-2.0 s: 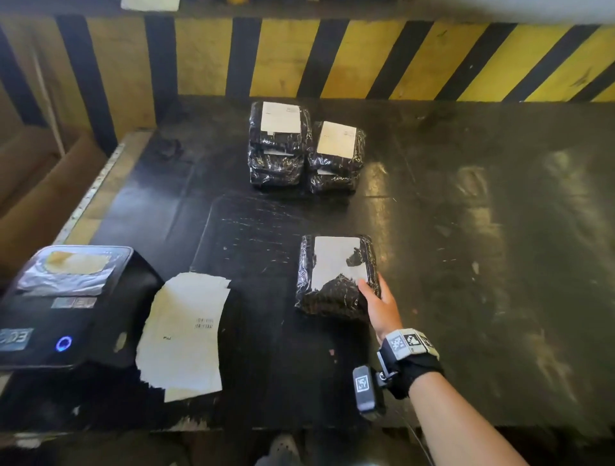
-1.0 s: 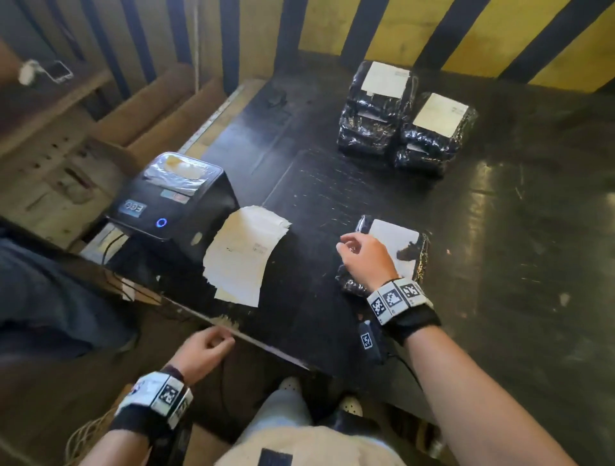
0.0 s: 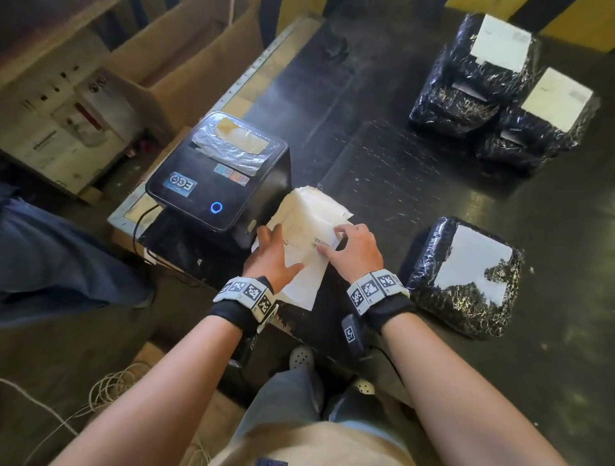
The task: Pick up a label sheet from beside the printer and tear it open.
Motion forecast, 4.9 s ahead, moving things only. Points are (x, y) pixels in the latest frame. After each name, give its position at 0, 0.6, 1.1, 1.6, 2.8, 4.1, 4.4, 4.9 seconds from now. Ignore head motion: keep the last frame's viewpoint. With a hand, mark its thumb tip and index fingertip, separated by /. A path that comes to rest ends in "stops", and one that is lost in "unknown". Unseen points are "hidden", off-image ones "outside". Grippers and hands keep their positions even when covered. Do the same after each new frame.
white shipping label: (306, 244) (307, 244) (307, 245) (305, 244) (482, 245) (528, 242) (542, 236) (567, 237)
left hand: (299, 264)/(282, 228) (299, 264)/(282, 227) (298, 264)/(282, 226) (299, 259)/(283, 224) (471, 289)/(491, 252) (529, 241)/(520, 220) (541, 240)/(536, 224) (539, 236)/(536, 220)
right hand: (318, 244)/(335, 229) (325, 236)/(338, 229) (334, 229)/(339, 228) (334, 219)/(333, 222) (503, 250)/(519, 243) (557, 246)/(544, 249) (564, 242)/(546, 235) (564, 239)/(550, 231)

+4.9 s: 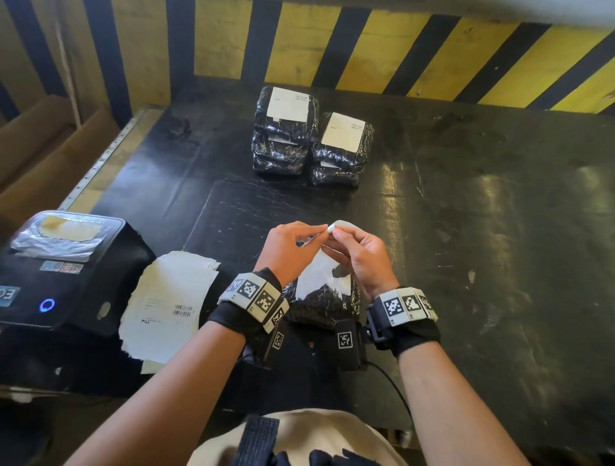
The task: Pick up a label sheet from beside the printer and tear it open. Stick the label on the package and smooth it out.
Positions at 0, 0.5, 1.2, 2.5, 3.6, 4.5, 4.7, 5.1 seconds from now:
white shipping label: (336, 228) (342, 230) (332, 242) (343, 235) (334, 209) (355, 239) (351, 247) (345, 253)
curled label backing paper: hidden hidden hidden (369, 254) (419, 248) (427, 255) (413, 262) (413, 262)
left hand: (324, 233)/(324, 221) (325, 232)/(324, 223) (324, 228)/(325, 228) (303, 217)/(302, 222) (296, 191)/(298, 198) (336, 239)/(332, 246) (344, 255)/(340, 261) (351, 273)/(346, 272)
right hand: (337, 229)/(327, 226) (333, 234)/(327, 231) (336, 229)/(328, 233) (389, 239)/(385, 232) (449, 257)/(446, 251) (393, 240)/(385, 253) (366, 234)/(359, 247) (358, 249)/(354, 244)

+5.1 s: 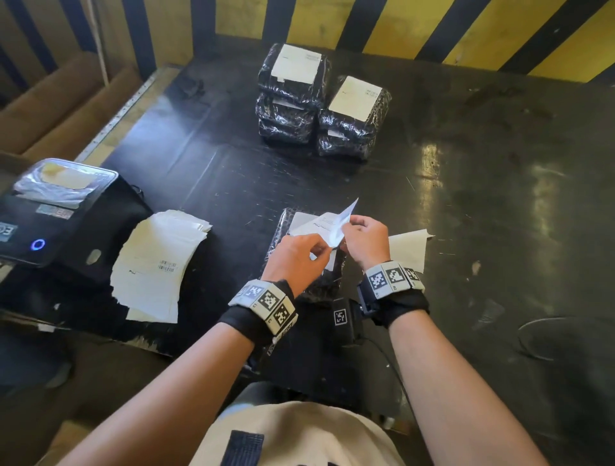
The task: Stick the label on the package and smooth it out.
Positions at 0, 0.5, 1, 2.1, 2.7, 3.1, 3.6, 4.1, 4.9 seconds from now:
black plastic-wrapped package: (312, 252) (312, 252) (312, 252) (313, 254) (305, 262) stops
white shipping label: (329, 226) (331, 215) (326, 202) (335, 200) (335, 192) (313, 228) (309, 239) (310, 243) (310, 244)
left hand: (329, 247)/(326, 245) (295, 216)/(293, 241) (298, 193)/(302, 203) (313, 243)/(305, 225) (288, 206)/(294, 213) (290, 219)/(292, 223) (287, 227)/(289, 232) (289, 231)/(291, 238) (289, 233)/(290, 241)
right hand: (345, 224)/(343, 219) (347, 214)/(342, 208) (350, 198)/(341, 198) (359, 199)/(351, 197) (358, 187)/(356, 182) (339, 223)/(338, 221) (330, 234)/(329, 237) (332, 237)/(329, 243) (332, 240)/(330, 246)

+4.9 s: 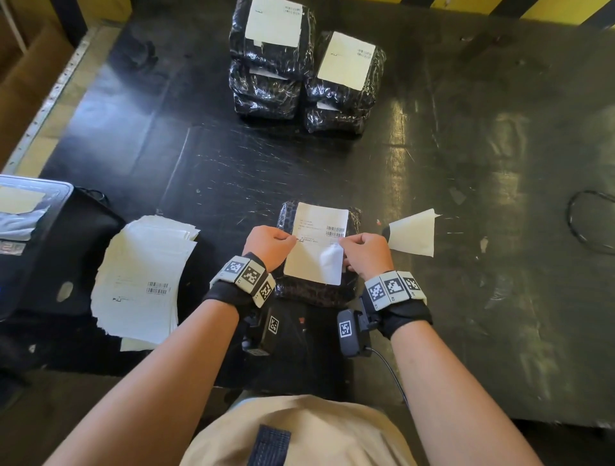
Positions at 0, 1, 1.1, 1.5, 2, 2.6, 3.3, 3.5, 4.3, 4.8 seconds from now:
left hand: (292, 233)/(293, 241) (297, 233)/(285, 245) (297, 233)/(285, 246) (301, 237)/(288, 249) (300, 246)/(275, 237) (301, 264)/(286, 224) (298, 242)/(298, 211) (294, 237)/(299, 210) (307, 210)/(300, 208) (306, 224)/(297, 206)
right hand: (341, 237)/(340, 244) (334, 233)/(350, 235) (330, 232)/(352, 232) (330, 234)/(353, 245) (335, 260)/(364, 231) (319, 269)/(351, 227) (323, 234)/(317, 211) (317, 231)/(312, 209) (325, 213)/(329, 208) (325, 221)/(345, 204)

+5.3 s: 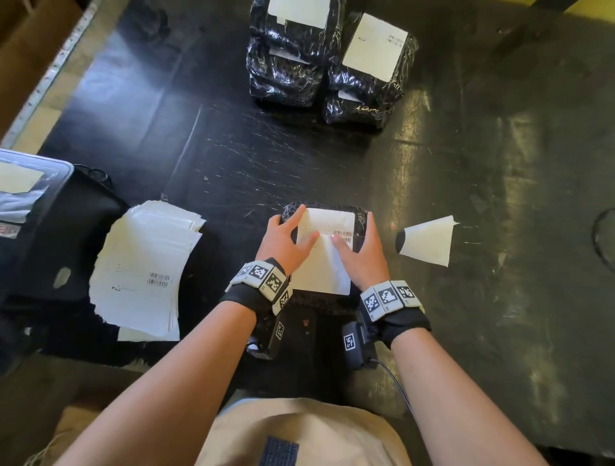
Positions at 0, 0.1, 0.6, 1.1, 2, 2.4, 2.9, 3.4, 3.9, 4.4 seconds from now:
left hand: (313, 229)/(299, 202) (316, 234)/(297, 204) (319, 234)/(298, 203) (316, 250)/(292, 214) (311, 252)/(291, 216) (306, 258)/(289, 223) (305, 270)/(286, 233) (302, 284)/(285, 242) (301, 287)/(276, 245) (292, 288)/(278, 249)
right hand: (337, 233)/(370, 210) (335, 236)/(369, 214) (338, 236)/(370, 215) (334, 248)/(370, 226) (337, 252)/(372, 230) (344, 262)/(369, 241) (343, 274)/(371, 255) (330, 282)/(370, 262) (331, 284)/(366, 261) (328, 283)/(357, 267)

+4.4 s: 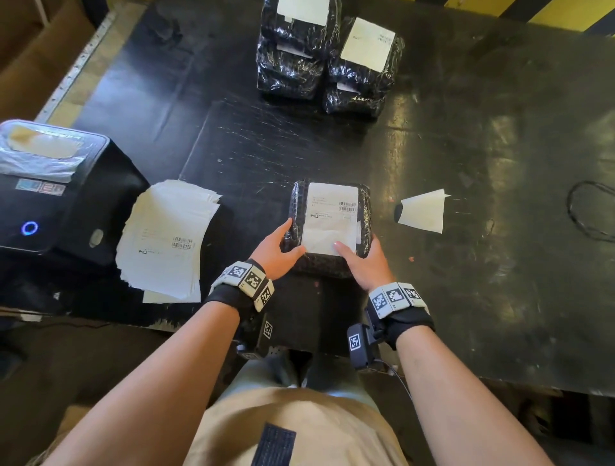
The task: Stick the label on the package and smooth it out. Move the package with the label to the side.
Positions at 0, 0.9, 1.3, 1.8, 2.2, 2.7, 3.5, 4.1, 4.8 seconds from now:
black plastic-wrapped package: (330, 228) hidden hidden hidden (340, 156) stops
white shipping label: (331, 219) hidden hidden hidden (344, 146) stops

